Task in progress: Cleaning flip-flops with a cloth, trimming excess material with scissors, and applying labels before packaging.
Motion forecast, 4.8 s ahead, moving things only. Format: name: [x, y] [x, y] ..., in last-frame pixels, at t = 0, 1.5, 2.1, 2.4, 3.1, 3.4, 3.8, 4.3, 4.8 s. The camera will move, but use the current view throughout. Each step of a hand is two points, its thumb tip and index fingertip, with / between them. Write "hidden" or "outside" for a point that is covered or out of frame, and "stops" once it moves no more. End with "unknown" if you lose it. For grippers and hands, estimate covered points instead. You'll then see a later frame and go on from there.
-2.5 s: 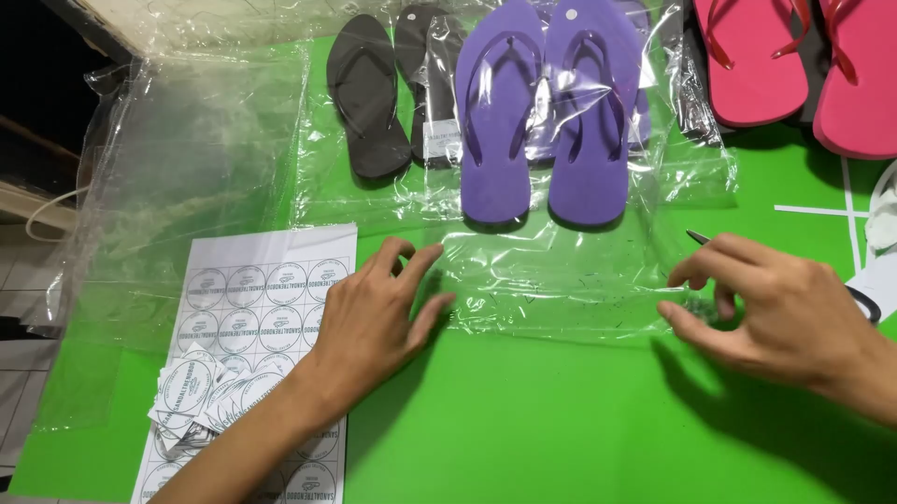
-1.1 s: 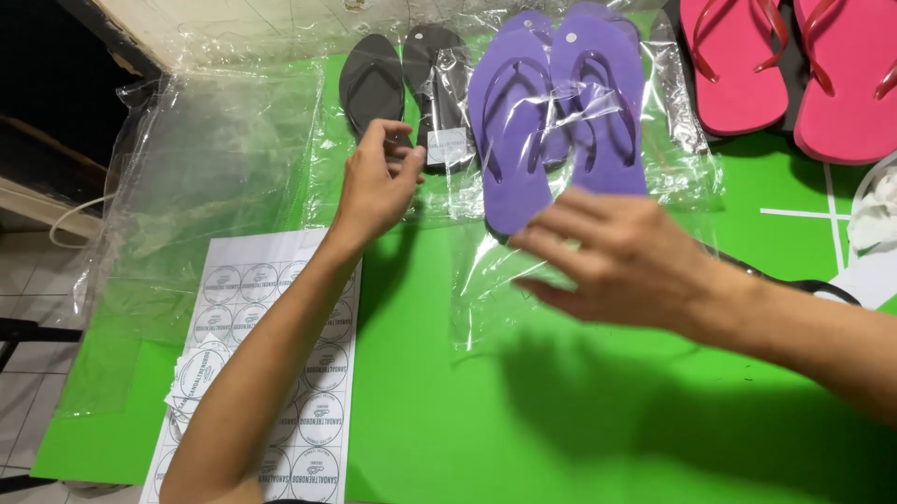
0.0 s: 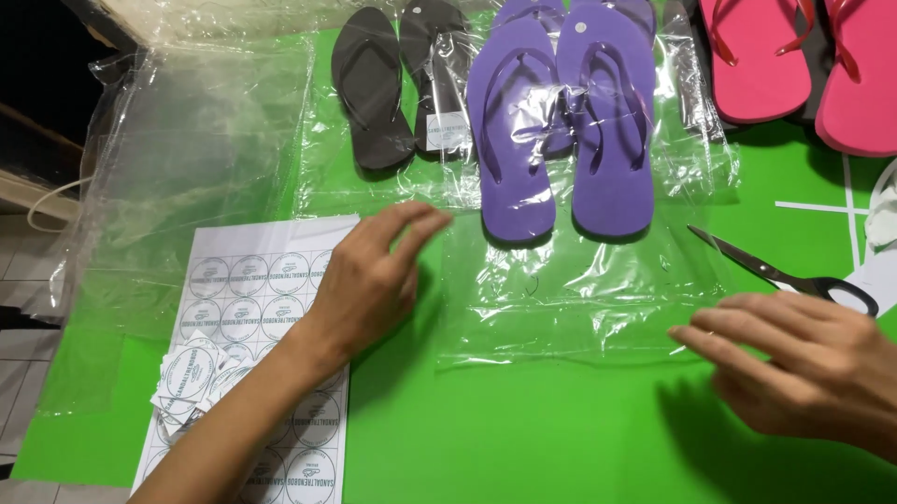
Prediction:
left hand: [400, 250]/[444, 213] [451, 323]/[464, 309] [442, 338]/[453, 304] [426, 317]/[435, 306] [445, 316]/[445, 307] [440, 309]/[446, 286] [443, 305]/[442, 265] [443, 306]/[435, 252] [443, 301]/[430, 247]
right hand: [712, 366]/[681, 339] [705, 332]/[693, 314] [714, 367]/[701, 317] [711, 336]/[699, 317] [713, 329]/[712, 315] [718, 333]/[721, 313] [714, 322]/[719, 310] [711, 321]/[723, 311] [706, 307]/[728, 311]

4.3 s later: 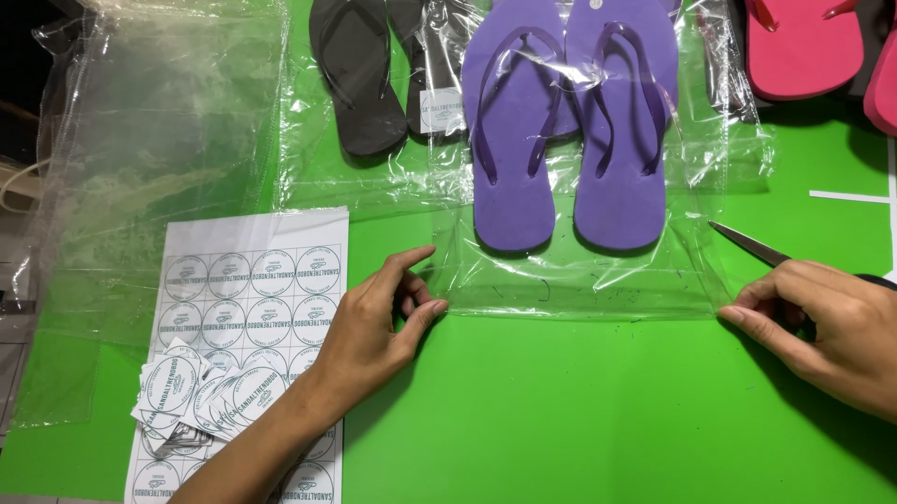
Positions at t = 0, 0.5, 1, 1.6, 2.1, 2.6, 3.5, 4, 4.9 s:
clear bag of purple flip-flops: [569, 158] [569, 158] [568, 158] [565, 162] [564, 164] [567, 165] [562, 182] [566, 200] [558, 204]
left hand: [441, 310]/[431, 252] [440, 305]/[425, 246] [426, 309]/[463, 283] [439, 314]/[461, 276] [447, 333]/[463, 270] [521, 343]/[554, 288] [530, 379]/[566, 315] [515, 286]/[562, 245] [260, 320]/[272, 259]
right hand: [730, 323]/[743, 311] [726, 309]/[749, 313] [723, 320]/[740, 269] [717, 304]/[697, 271] [733, 311]/[694, 268] [691, 322]/[676, 291] [745, 216]/[771, 182] [675, 362]/[688, 336] [683, 452]/[680, 389]

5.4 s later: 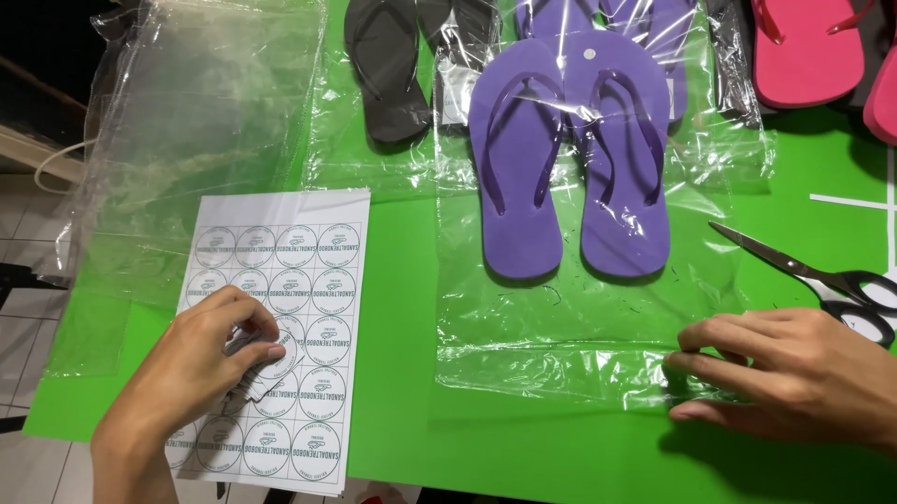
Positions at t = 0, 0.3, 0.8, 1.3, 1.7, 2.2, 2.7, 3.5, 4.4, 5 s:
square white paper label: [266, 353] [263, 351] [265, 323] [575, 307] [662, 356] [623, 399] [628, 279] [632, 251] [637, 241] [637, 241]
left hand: [283, 354]/[274, 346] [267, 342]/[276, 314] [250, 337]/[260, 304] [569, 276]/[565, 284] [660, 309]/[640, 321] [538, 339]/[525, 339] [613, 286]/[608, 294] [601, 295]/[590, 301] [529, 408]/[517, 361] [439, 356]/[508, 327]
right hand: [679, 419]/[677, 367] [681, 418]/[677, 365] [707, 454]/[672, 352] [686, 336]/[678, 320] [704, 354]/[683, 345] [673, 394]/[642, 379] [704, 304]/[647, 270] [675, 302]/[633, 260] [701, 411]/[702, 354] [736, 358]/[721, 335]

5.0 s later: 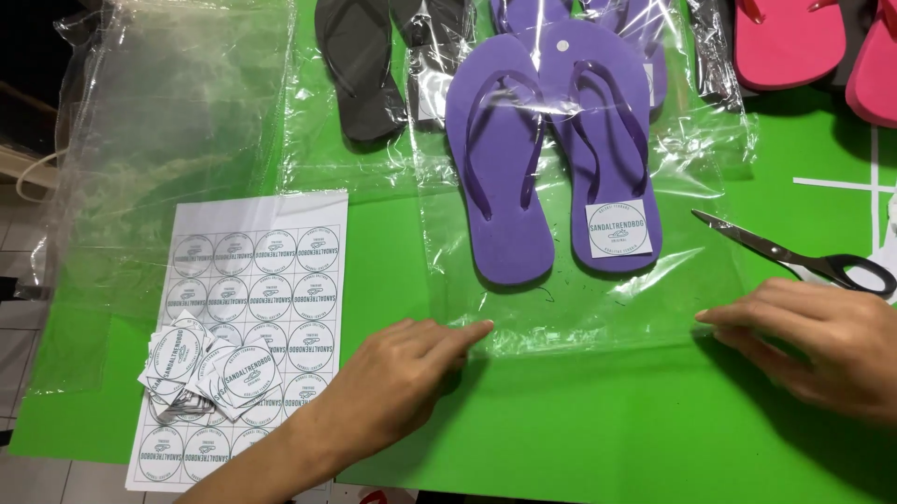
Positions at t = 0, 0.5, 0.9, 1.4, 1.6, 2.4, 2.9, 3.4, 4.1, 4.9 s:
clear bag of purple flip-flops: [556, 182] [550, 184] [552, 186] [553, 182] [545, 192] [540, 195] [539, 197] [426, 110] [365, 53] [374, 54]
pink flip-flop: [788, 31] [788, 31] [788, 31] [788, 31] [788, 31] [788, 31] [788, 31] [788, 31] [788, 31] outside
pink flip-flop with size sticker: [876, 67] [876, 67] [876, 67] [876, 67] [876, 67] [876, 67] [876, 67] [876, 67] [876, 67] outside
left hand: [419, 358]/[487, 326] [445, 353]/[440, 274] [462, 391]/[480, 340] [533, 382]/[541, 315] [492, 373]/[513, 327] [442, 150]/[439, 106] [431, 170]/[440, 126] [287, 51]/[301, 2] [431, 78]/outside [451, 147]/[460, 77]
right hand: [719, 346]/[703, 323] [719, 319]/[728, 274] [723, 328]/[690, 306] [677, 348]/[646, 293] [703, 337]/[674, 296] [694, 254]/[712, 183] [705, 192]/[687, 156] [593, 61]/[567, 18] [460, 75]/[448, 10] outside

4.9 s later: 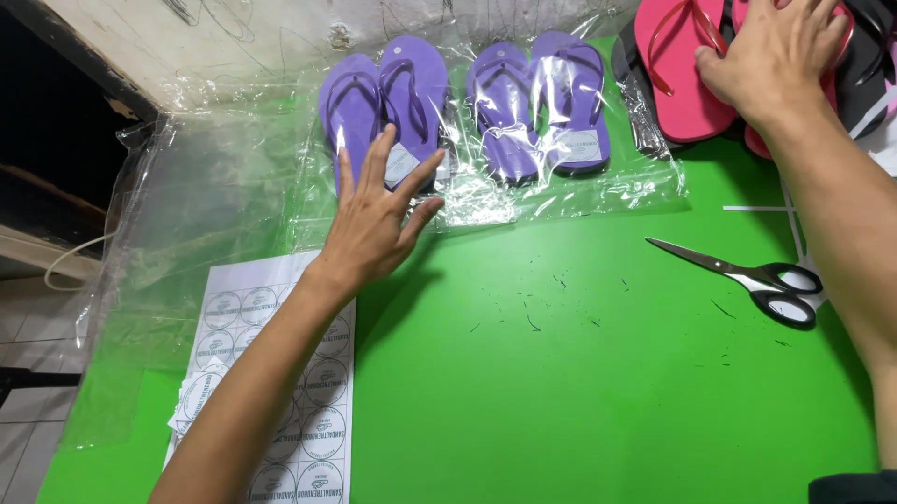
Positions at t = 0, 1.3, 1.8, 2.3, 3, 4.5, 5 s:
pink flip-flop: [681, 63] [490, 308] [451, 345] [451, 337] stops
pink flip-flop with size sticker: [792, 70] [593, 298] [593, 298] [588, 294] [583, 289] [545, 319] [542, 320]
crumpled white cloth: [796, 207] [796, 207] [779, 216] [767, 222] [586, 302] [556, 205] [520, 224]
left hand: [440, 199]/[444, 147] [447, 269]/[440, 231] [416, 283]/[404, 252] [543, 313]/[558, 270] [545, 305]/[550, 246] [552, 300]/[558, 271] [552, 302]/[552, 278]
right hand: [697, 55]/[757, 10] [586, 321]/[557, 257] unknown

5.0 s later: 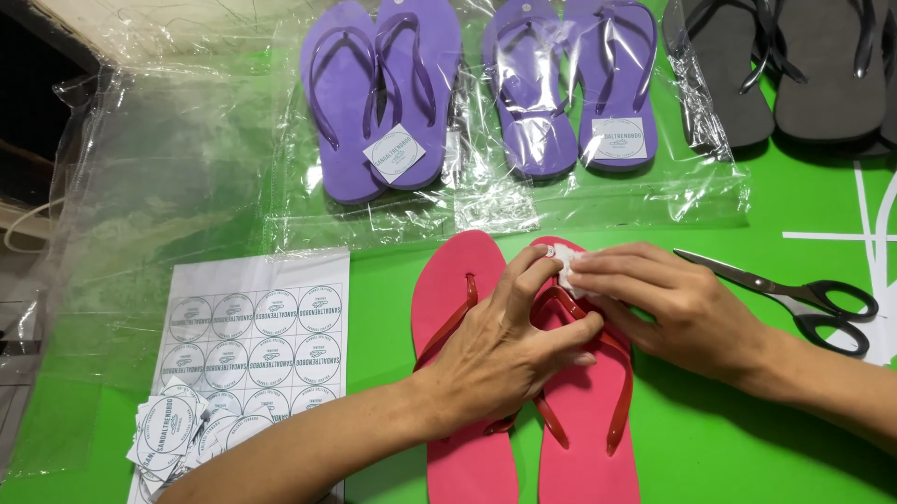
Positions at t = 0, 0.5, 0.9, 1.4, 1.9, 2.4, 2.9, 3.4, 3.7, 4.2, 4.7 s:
crumpled white cloth: [569, 269] [626, 292] [600, 307] [630, 318] [660, 352] [606, 272] [563, 265] [547, 286] [554, 263] [580, 284] [587, 332]
left hand: [592, 351]/[594, 323] [591, 355]/[608, 322] [593, 360]/[617, 332] [587, 351]/[612, 319] [571, 342]/[599, 318] [590, 357]/[609, 311] [573, 353]/[603, 316] [578, 351]/[590, 321] [576, 358]/[606, 315] [525, 327]/[561, 252] [556, 351]/[565, 249]
right hand: [593, 303]/[570, 282] [654, 310]/[631, 298] [619, 335]/[592, 334] [655, 311]/[631, 316] [679, 350]/[673, 368] [629, 292]/[615, 273] [593, 279]/[569, 259] [582, 296]/[545, 282] [593, 276]/[559, 255] [622, 282]/[598, 289] [604, 359]/[585, 337]

